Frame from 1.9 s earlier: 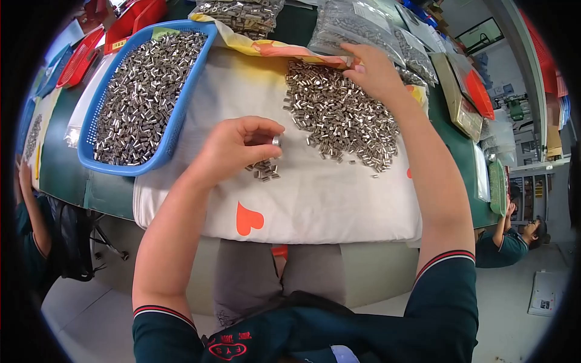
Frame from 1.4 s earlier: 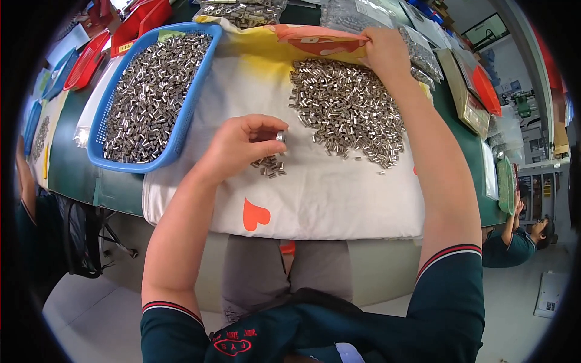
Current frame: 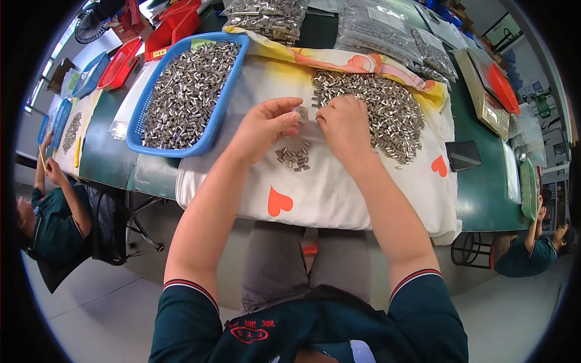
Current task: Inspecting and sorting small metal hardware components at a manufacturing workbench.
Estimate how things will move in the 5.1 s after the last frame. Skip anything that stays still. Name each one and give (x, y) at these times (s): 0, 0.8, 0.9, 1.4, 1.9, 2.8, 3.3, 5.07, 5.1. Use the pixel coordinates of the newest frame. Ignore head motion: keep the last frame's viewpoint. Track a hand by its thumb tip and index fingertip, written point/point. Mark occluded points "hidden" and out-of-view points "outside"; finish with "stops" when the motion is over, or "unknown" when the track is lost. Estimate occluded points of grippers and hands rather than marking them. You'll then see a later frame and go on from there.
round metal ring gauge: (300, 114) (304, 126) (305, 126) (304, 126) (309, 133) (306, 125) stops
small metal tube: hidden hidden hidden hidden (316, 104) (310, 127) hidden hidden hidden
left hand: (296, 114)/(300, 103) (300, 133)/(306, 117) (301, 134)/(307, 118) (304, 134)/(306, 120) (307, 142)/(310, 129) (303, 132)/(308, 118) stops
right hand: (323, 118)/(323, 117) (321, 134)/(320, 128) (320, 131)/(319, 125) (315, 133)/(315, 128) (324, 106)/(324, 102) (317, 131)/(316, 125) (322, 126)/(323, 123) (317, 134)/(321, 131) (317, 133)/(321, 131)

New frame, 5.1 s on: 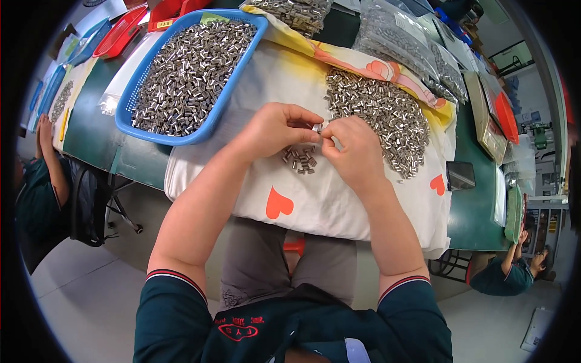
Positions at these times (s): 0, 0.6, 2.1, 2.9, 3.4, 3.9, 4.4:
right hand: (327, 137)/(332, 135) (341, 123)/(340, 119) (337, 117)/(340, 112) (327, 134)/(324, 127) (327, 132)/(328, 129) (337, 127)/(340, 128) (326, 137)/(326, 130)

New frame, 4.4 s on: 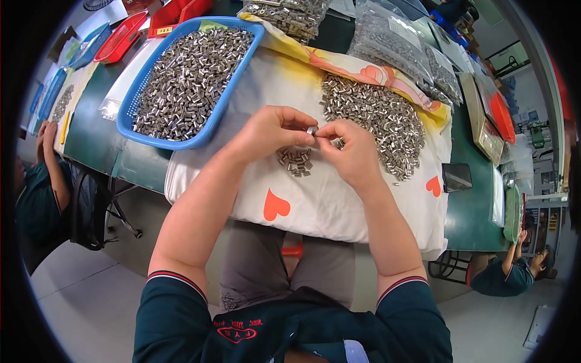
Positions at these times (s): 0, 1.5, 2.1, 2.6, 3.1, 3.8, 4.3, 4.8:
left hand: (309, 140)/(314, 124) (309, 136)/(312, 122) (308, 124)/(312, 113) (306, 126)/(309, 116) (305, 125)/(308, 113) (306, 133)/(310, 119) (308, 139)/(313, 126) (309, 134)/(313, 121)
right hand: (322, 141)/(322, 134) (323, 137)/(323, 131) (315, 132)/(314, 127) (319, 132)/(320, 128) (320, 135)/(320, 131) (324, 134)/(325, 131) (351, 123)/(352, 120) (330, 130)/(331, 128)

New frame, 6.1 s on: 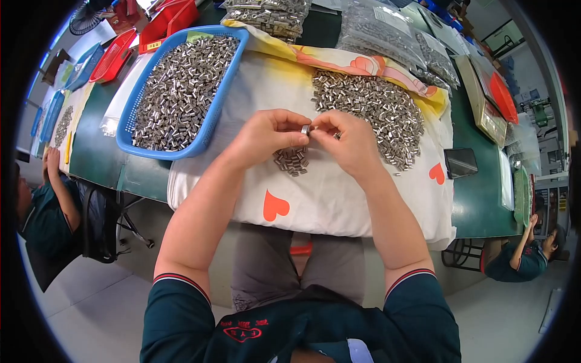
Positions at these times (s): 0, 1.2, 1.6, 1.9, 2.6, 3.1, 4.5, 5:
small metal tube: hidden hidden (324, 124) (312, 126) (309, 128) hidden hidden hidden
right hand: (317, 133)/(318, 128) (335, 121)/(334, 121) (330, 128)/(329, 126) (319, 131)/(316, 124) (318, 132)/(316, 127) (327, 127)/(328, 125) (342, 140)/(338, 135) (320, 132)/(318, 128)

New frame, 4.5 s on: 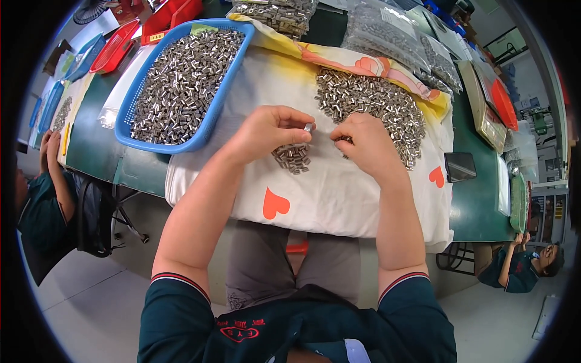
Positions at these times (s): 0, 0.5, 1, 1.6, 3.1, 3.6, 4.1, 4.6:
right hand: (342, 140)/(339, 135) (321, 131)/(319, 126) (318, 132)/(319, 127) (331, 134)/(332, 133) (345, 123)/(346, 117) (342, 138)/(343, 135) (318, 133)/(318, 128) (351, 127)/(350, 121)

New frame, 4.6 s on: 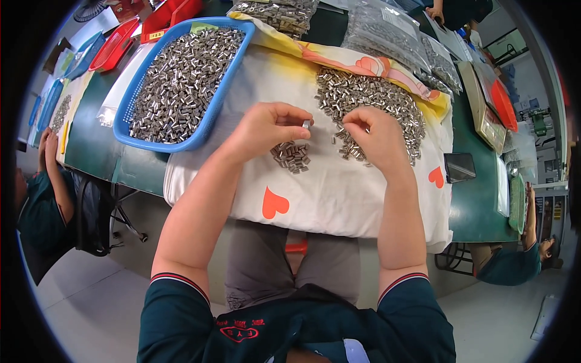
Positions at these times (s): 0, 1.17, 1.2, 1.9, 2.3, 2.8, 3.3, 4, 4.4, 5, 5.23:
left hand: (305, 132)/(309, 118) (304, 132)/(307, 120) (302, 132)/(306, 119) (305, 129)/(310, 117) (304, 130)/(308, 119) (303, 129)/(307, 117) (307, 132)/(311, 119) (293, 131)/(298, 115) (296, 129)/(298, 115) (301, 130)/(305, 119) (300, 132)/(305, 119)
right hand: (352, 126)/(350, 121) (324, 128)/(324, 121) (328, 125)/(328, 118) (320, 131)/(319, 127) (317, 133)/(318, 129) (357, 115)/(358, 109) (350, 135)/(348, 136) (312, 130)/(310, 125) (310, 128)/(311, 124) (347, 125)/(346, 123) (343, 132)/(343, 133)

